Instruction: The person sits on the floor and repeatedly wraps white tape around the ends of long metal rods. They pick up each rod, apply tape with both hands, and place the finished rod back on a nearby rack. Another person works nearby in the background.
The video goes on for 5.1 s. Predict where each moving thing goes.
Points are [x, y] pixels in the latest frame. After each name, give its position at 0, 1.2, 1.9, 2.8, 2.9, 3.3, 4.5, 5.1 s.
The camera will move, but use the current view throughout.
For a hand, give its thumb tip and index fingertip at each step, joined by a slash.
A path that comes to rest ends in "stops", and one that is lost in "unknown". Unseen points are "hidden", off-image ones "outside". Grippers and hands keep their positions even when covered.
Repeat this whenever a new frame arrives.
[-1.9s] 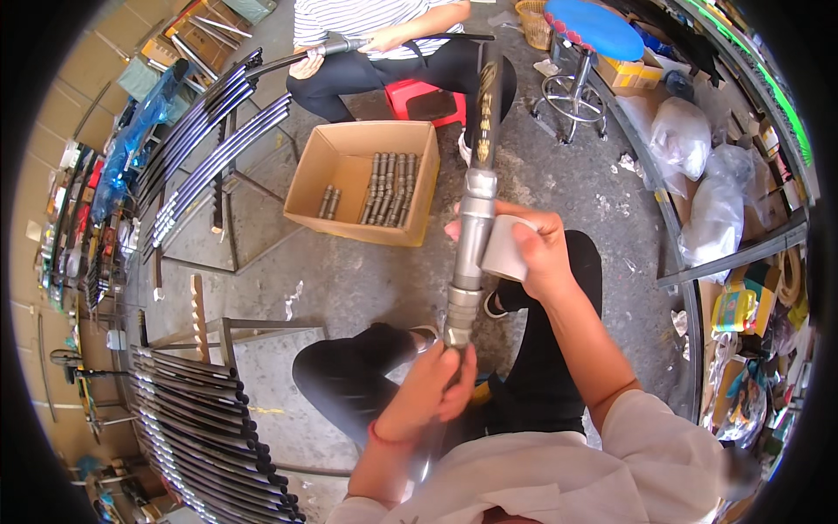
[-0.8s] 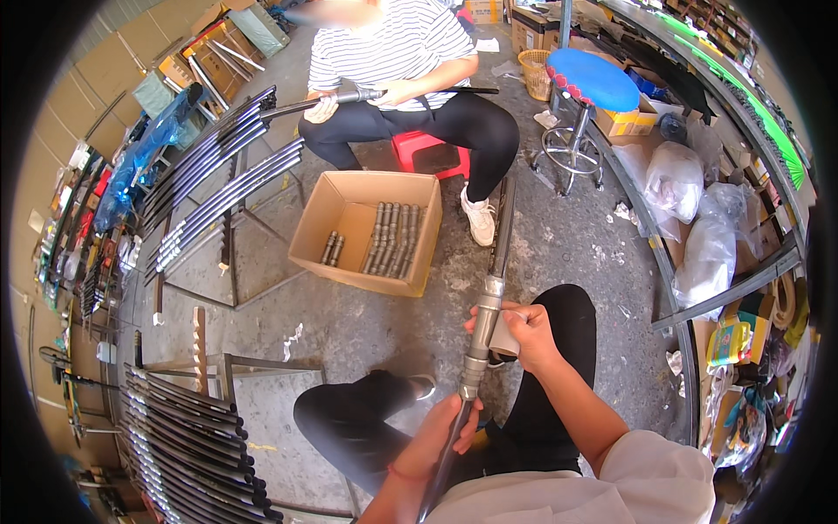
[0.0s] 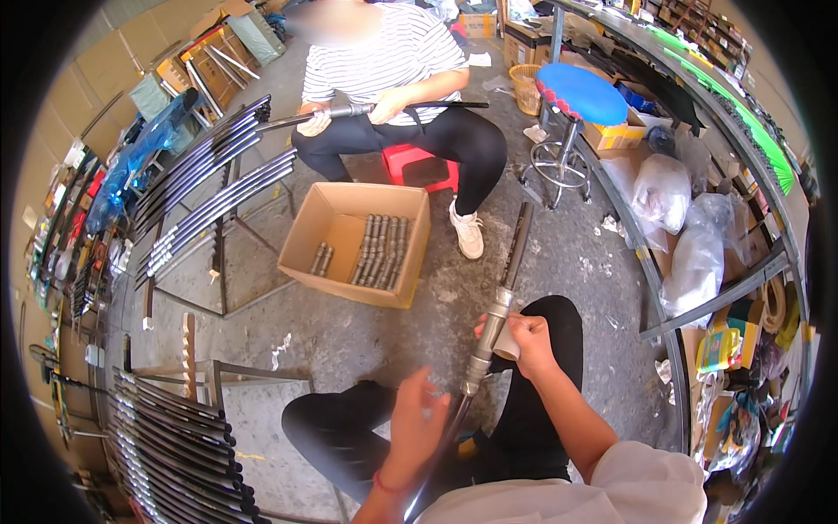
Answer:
black fishing rod with silver reel seat: [481, 359] [482, 363] [488, 345] [455, 369] [459, 370] [464, 359] [395, 379] [385, 373]
white roll of clear tape: [508, 338] [508, 344] [508, 339] [492, 338] [494, 343] [497, 336] [415, 362] [401, 366]
left hand: [440, 397]/[428, 369] [601, 505]/[649, 402] [489, 406]/[475, 368] [456, 409]/[453, 388] [449, 413]/[467, 397] [459, 401]/[476, 391] [410, 410]/[413, 413] [358, 413]/[355, 409]
right hand: [507, 321]/[488, 320] [513, 321]/[489, 328] [510, 314]/[492, 323] [499, 321]/[464, 313] [505, 326]/[461, 322] [493, 317]/[468, 318] [401, 350]/[398, 356] [387, 353]/[385, 363]

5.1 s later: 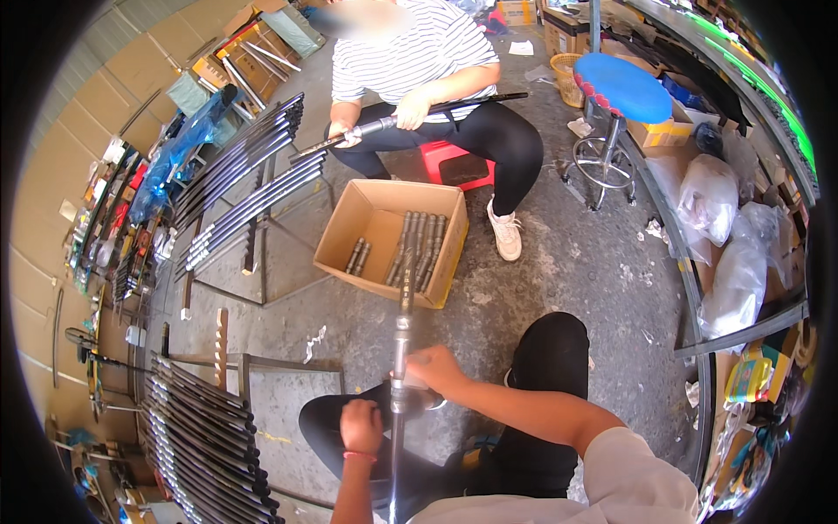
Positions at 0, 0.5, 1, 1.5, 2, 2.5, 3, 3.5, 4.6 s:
black fishing rod with silver reel seat: [399, 380] [403, 380] [395, 384] [373, 354] [397, 327] [404, 332] [423, 335] [429, 351] [438, 322]
white roll of clear tape: [416, 375] [420, 373] [413, 362] [405, 334] [431, 319] [436, 337] [451, 360] [461, 366] [462, 389]
left hand: [376, 412]/[373, 408] [322, 406]/[319, 403] [325, 402]/[324, 402] [391, 409]/[385, 412] [408, 398]/[388, 379] [412, 399]/[398, 381] [421, 407]/[424, 405] [409, 422]/[442, 428] [398, 431]/[432, 459]
right hand: [402, 362]/[402, 370] [408, 357]/[403, 367] [403, 345]/[399, 353] [388, 319]/[374, 313] [422, 303]/[396, 283] [429, 326]/[402, 297] [450, 350]/[421, 333] [471, 352]/[428, 335] [467, 381]/[449, 385]

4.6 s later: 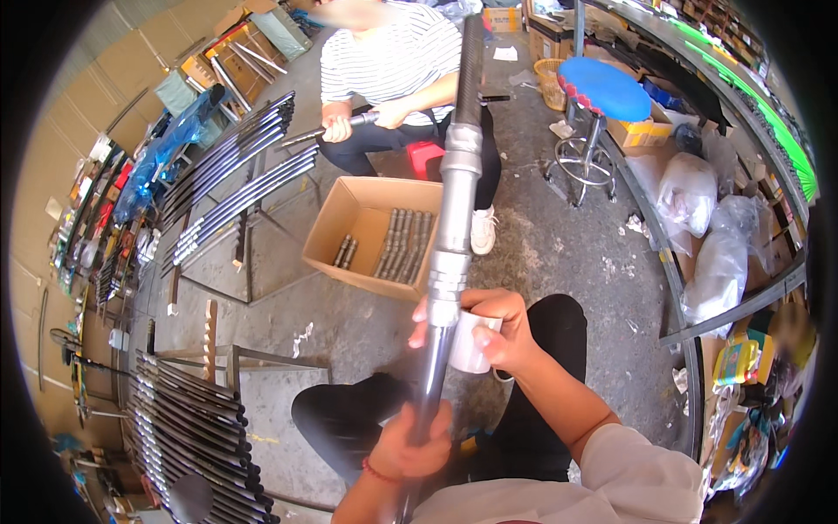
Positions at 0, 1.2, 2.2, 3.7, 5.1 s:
black fishing rod with silver reel seat: [446, 282] [504, 342] [260, 352] [189, 431] hidden
white roll of clear tape: [474, 342] hidden [474, 353] [465, 365] [420, 346]
left hand: [407, 398]/[441, 427] [483, 403]/[463, 387] [344, 468]/[341, 459] [207, 410]/[191, 408] [201, 395]/[190, 381]
right hand: [482, 328]/[459, 344] [486, 343]/[486, 345] [477, 323]/[462, 355] [446, 341]/[465, 363] [430, 337]/[420, 347]

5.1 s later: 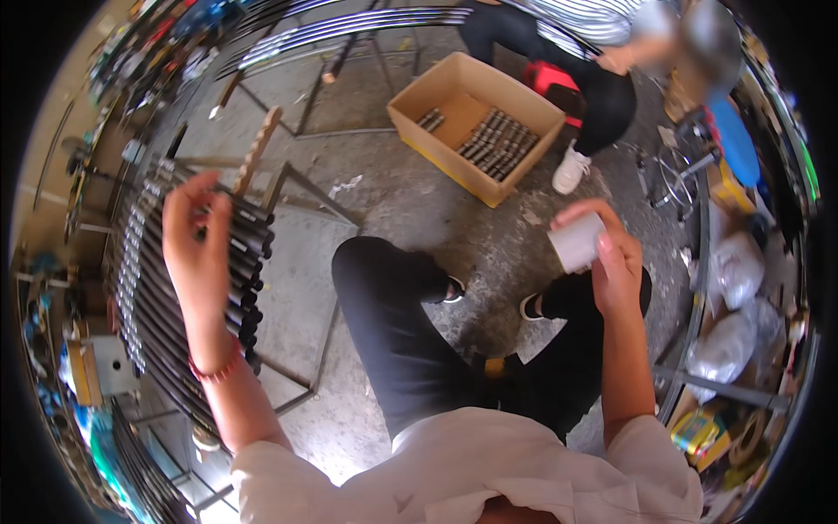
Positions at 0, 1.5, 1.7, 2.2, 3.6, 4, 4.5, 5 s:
white roll of clear tape: [577, 242] [582, 270] [581, 266] [581, 272] [590, 305] [585, 320] [546, 340] [542, 284]
left hand: [231, 204]/[220, 181] [566, 309]/[560, 261] [567, 303]/[563, 257] [566, 307]/[557, 261] [548, 266]/[557, 260] [577, 327]/[581, 264] [530, 266]/[532, 270] [499, 224]/[494, 224]
right hand: [603, 238]/[568, 244] [621, 224]/[571, 249] [602, 254]/[570, 243] [608, 262]/[590, 273] [563, 327]/[589, 317] [557, 334]/[583, 327] [530, 370]/[570, 349] [530, 284]/[554, 287]

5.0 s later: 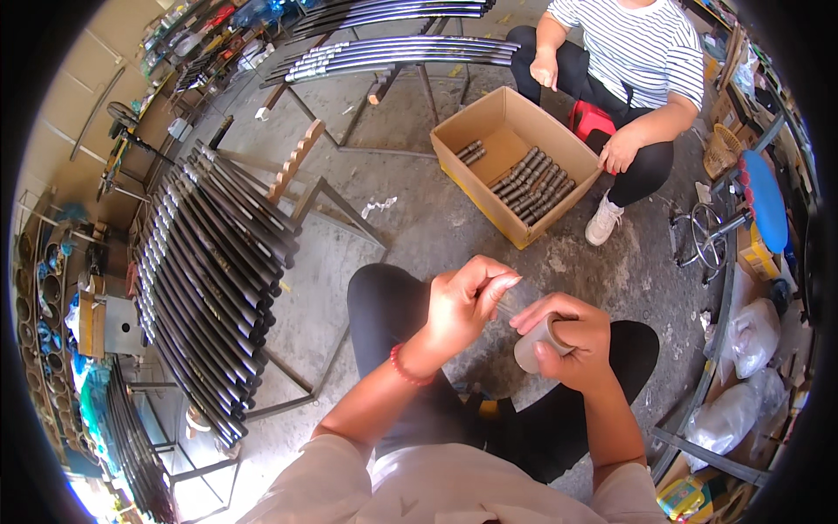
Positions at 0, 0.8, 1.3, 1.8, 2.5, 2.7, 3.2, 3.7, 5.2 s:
white roll of clear tape: [542, 345] [552, 280] [557, 278] [554, 273] [592, 300] [695, 332] [718, 318] [691, 313] [678, 343]
black fishing rod with silver reel seat: [393, 62] [393, 62] [442, 35] [313, 98] [406, 115] [498, 248] [574, 314] [559, 286] [552, 269]
left hand: [513, 279]/[509, 278] [475, 72]/[478, 76] [456, 53]/[462, 60] [476, 220]/[443, 175] [413, 270]/[402, 247] [450, 371]/[442, 351] [501, 392]/[504, 321] [610, 314]/[596, 225] [638, 320]/[632, 294]
right hand: [529, 344]/[554, 348] [539, 281]/[554, 288] [546, 279]/[561, 286] [543, 271]/[552, 275] [599, 274]/[564, 277] [741, 318]/[666, 289] [743, 301]/[695, 310] [703, 292]/[684, 321] [716, 352]/[670, 348]

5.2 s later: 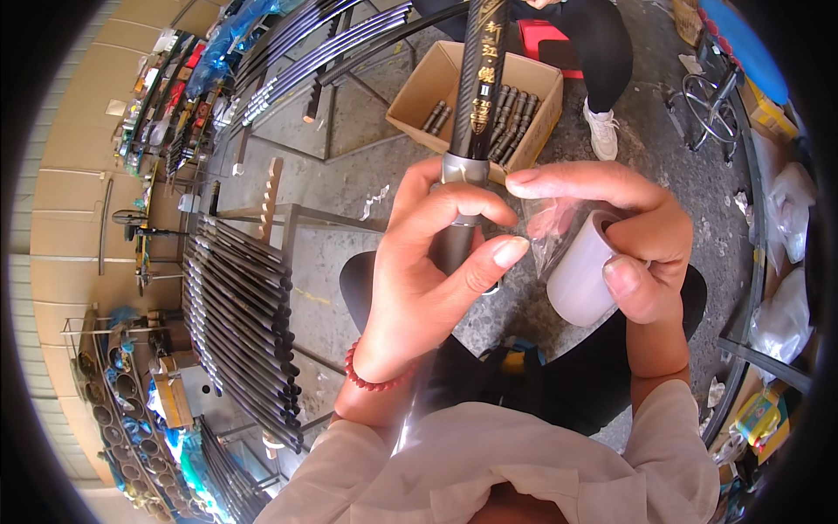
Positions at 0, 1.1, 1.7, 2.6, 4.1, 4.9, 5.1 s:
white roll of clear tape: [585, 270] [579, 235] [581, 263] [552, 266] [604, 237] [605, 229] [617, 223]
black fishing rod with silver reel seat: [458, 216] [424, 210] [468, 207] [450, 204] [501, 220] [513, 218] [518, 221]
left hand: [520, 251]/[504, 220] [468, 228]/[460, 227] [502, 247]/[497, 228] [477, 225]/[476, 228] [518, 247]/[519, 183] [516, 256]/[504, 181] [522, 252]/[508, 183]
right hand: [635, 279]/[602, 273] [593, 173]/[553, 216] [592, 244]/[606, 264] [562, 314]/[548, 277] [606, 213]/[623, 236] [607, 203]/[604, 236] [624, 194]/[612, 231]

